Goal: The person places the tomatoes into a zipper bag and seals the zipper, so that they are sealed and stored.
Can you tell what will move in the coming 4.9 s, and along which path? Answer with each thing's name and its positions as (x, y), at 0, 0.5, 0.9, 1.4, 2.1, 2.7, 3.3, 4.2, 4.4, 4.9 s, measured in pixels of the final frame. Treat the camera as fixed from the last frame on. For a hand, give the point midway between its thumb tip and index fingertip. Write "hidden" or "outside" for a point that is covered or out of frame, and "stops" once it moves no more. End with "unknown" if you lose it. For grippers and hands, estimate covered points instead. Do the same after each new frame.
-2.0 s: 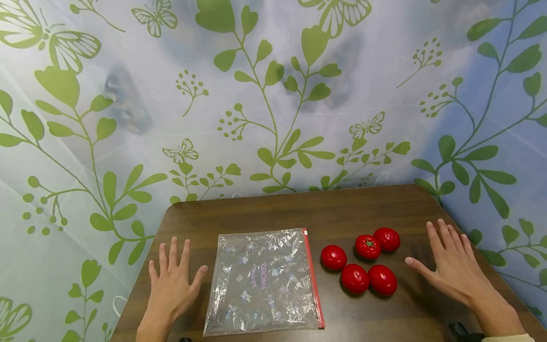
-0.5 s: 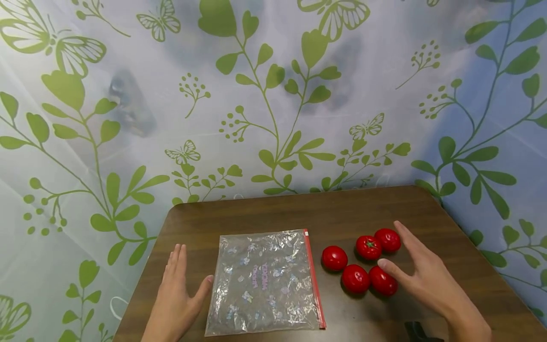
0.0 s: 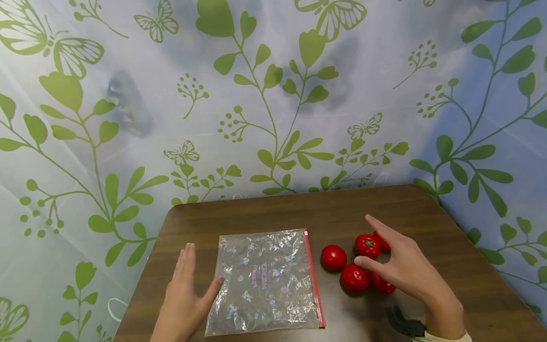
clear zipper bag with red seal: (264, 281) (264, 281) (264, 281) (264, 281) (264, 280) (257, 279) (253, 279) (250, 278) stops
left hand: (210, 262) (229, 267) (240, 273) (246, 281) (252, 295) (247, 291) (242, 291) (235, 293) stops
right hand: (365, 238) (343, 244) (329, 246) (321, 247) (317, 248) (314, 250) (310, 251) (304, 262) stops

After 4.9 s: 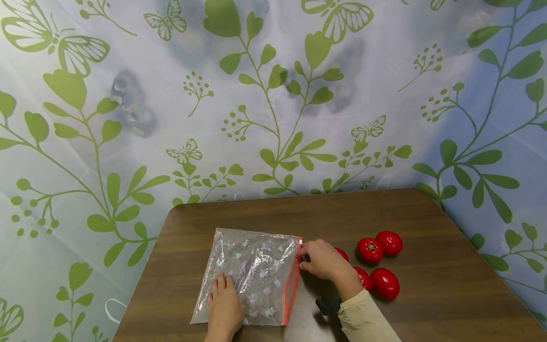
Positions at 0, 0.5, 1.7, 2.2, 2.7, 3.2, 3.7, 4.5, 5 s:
left hand: (236, 292) (236, 292) (235, 286) (249, 282) (273, 287) (296, 294) (298, 296) (284, 301) (284, 297)
right hand: (304, 265) (299, 259) (295, 261) stops

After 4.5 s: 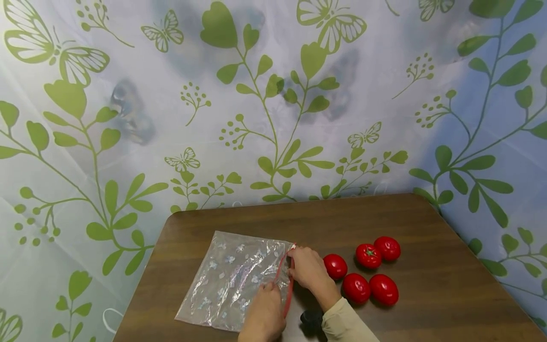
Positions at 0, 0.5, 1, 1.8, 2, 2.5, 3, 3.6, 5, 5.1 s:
left hand: (282, 308) (282, 303) (279, 293) stops
right hand: (291, 268) (290, 269) (290, 268) (290, 266) (292, 264) (307, 263) (326, 263) (355, 264) (403, 282) (402, 282)

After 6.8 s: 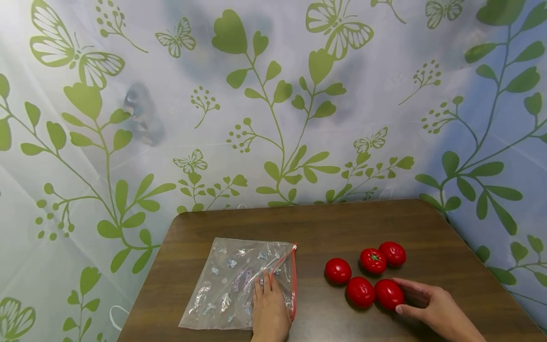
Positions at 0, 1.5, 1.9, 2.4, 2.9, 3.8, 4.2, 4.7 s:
glossy red tomato: (389, 294) (383, 285) (369, 280) (358, 272) (344, 267) (311, 270) (302, 272) (292, 279)
right hand: (401, 294) (394, 286) (379, 280) (367, 271) (353, 267) (319, 269) (309, 271) (297, 277)

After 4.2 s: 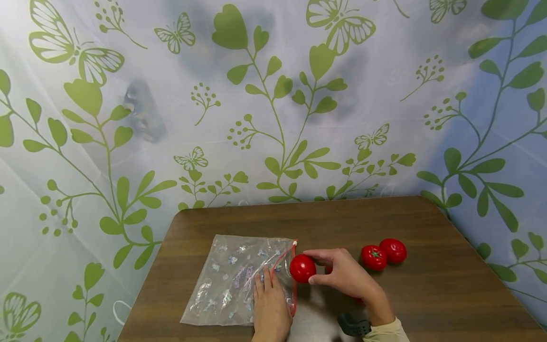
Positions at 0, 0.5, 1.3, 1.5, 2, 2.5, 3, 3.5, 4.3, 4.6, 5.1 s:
glossy red tomato: (303, 269) (292, 276) (288, 279) (285, 280) (285, 280) (285, 280) (282, 279) hidden hidden hidden hidden
right hand: (309, 268) (298, 274) (294, 278) (290, 280) (291, 279) (290, 281) (286, 280) (282, 279) (280, 278) (292, 277) (320, 272)

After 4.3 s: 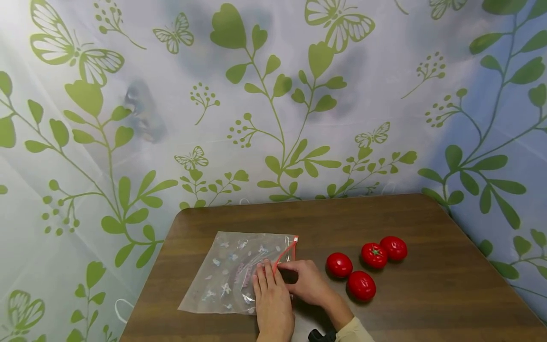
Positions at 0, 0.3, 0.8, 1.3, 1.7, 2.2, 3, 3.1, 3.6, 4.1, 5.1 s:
right hand: (281, 277) (292, 276) (320, 270) (346, 270) (364, 273) (381, 281) (376, 287) (374, 288) (372, 288) (371, 289) (366, 284)

